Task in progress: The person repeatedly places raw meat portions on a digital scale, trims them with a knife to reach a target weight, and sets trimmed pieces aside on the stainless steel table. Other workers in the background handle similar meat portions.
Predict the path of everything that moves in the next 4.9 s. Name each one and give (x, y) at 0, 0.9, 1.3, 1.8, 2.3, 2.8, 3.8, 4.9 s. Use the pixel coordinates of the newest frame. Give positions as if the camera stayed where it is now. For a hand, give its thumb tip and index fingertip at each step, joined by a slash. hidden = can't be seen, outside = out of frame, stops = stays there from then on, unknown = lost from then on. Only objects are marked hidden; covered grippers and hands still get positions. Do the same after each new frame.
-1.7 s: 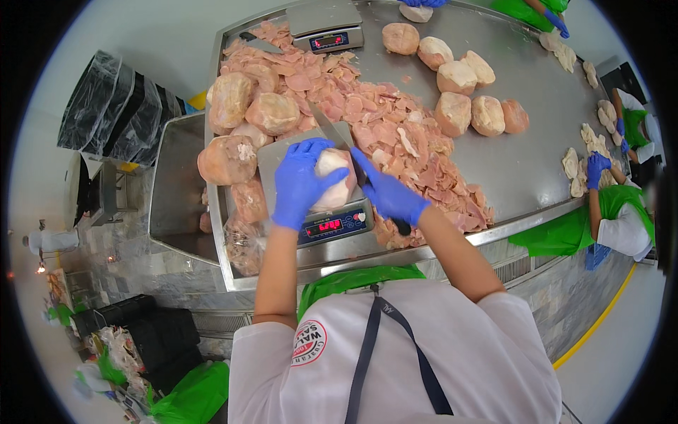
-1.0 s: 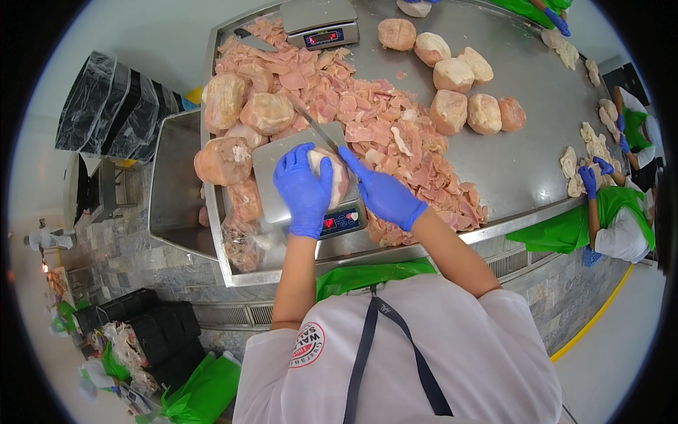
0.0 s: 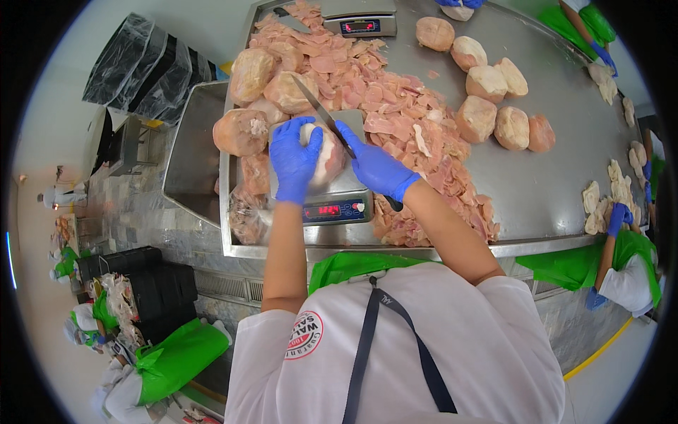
round pink meat portion with white fat cap: (322, 153) (312, 161) (312, 163) (330, 159) (336, 157) (336, 158) (327, 151) (333, 163)
large black-handled knife: (337, 131) (425, 126) (385, 135) (343, 169) (311, 150) (300, 137) (309, 175) (307, 128)
small pale meat trimming: hidden hidden hidden hidden hidden (344, 130) (350, 166) (348, 145)
left hand: (320, 131)/(310, 121) (260, 174)/(242, 157) (303, 159)/(278, 133) (335, 162)/(309, 134) (338, 164)/(314, 131) (340, 161)/(317, 128) (311, 138)/(305, 132) (296, 133)/(301, 133)
right hand: (358, 162)/(341, 123) (435, 172)/(445, 147) (404, 169)/(414, 141) (379, 190)/(391, 152) (350, 162)/(352, 126) (345, 144)/(335, 119) (345, 187)/(349, 138) (336, 150)/(331, 129)

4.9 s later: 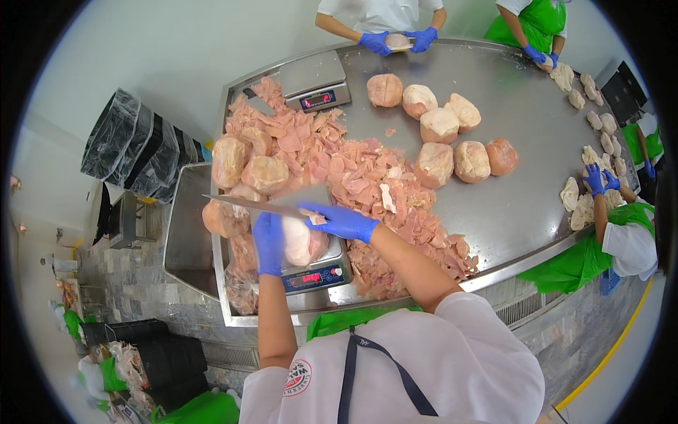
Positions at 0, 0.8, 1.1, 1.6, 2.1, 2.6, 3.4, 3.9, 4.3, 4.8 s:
large black-handled knife: (280, 210) (328, 180) (362, 187) (360, 184) (359, 182) (360, 180) (350, 184) stops
small pale meat trimming: (317, 219) (343, 207) (369, 215) (368, 216) (367, 214) (368, 212) (358, 216) stops
left hand: (273, 214)/(278, 213) (273, 216)/(281, 213) (262, 224)/(264, 218) (265, 265)/(255, 256) (233, 361)/(221, 333) (281, 354)/(304, 319) (307, 273)/(327, 229) (308, 261)/(307, 222) (306, 232)/(281, 215) (290, 235)/(273, 226)
right hand: (306, 226)/(302, 207) (346, 212)/(351, 197) (367, 216)/(375, 199) (364, 219)/(375, 198) (365, 221)/(376, 198) (363, 220)/(375, 196) (358, 225)/(369, 199) (360, 227)/(376, 199) stops

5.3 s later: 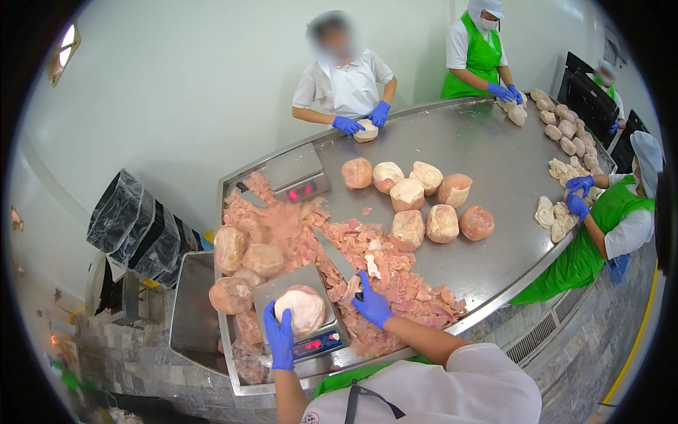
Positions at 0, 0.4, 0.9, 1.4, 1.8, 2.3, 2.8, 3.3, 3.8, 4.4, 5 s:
large black-handled knife: (342, 265) (342, 263) (342, 263) (343, 263) (342, 263) (342, 263) (342, 263) (346, 256) (361, 266) (380, 281) (378, 285)
small pale meat trimming: (353, 287) (354, 286) (353, 286) (354, 286) (353, 286) (354, 287) (354, 287) (360, 283) (384, 291) hidden hidden
left hand: (288, 311)/(274, 302) (286, 322)/(273, 312) (287, 326)/(276, 312) (287, 326)/(275, 311) (288, 328)/(276, 311) (287, 329)/(276, 311) (288, 329)/(276, 312) (247, 323)/(232, 309) (260, 329)/(247, 317) (297, 322)/(274, 305) (292, 298)/(280, 289)

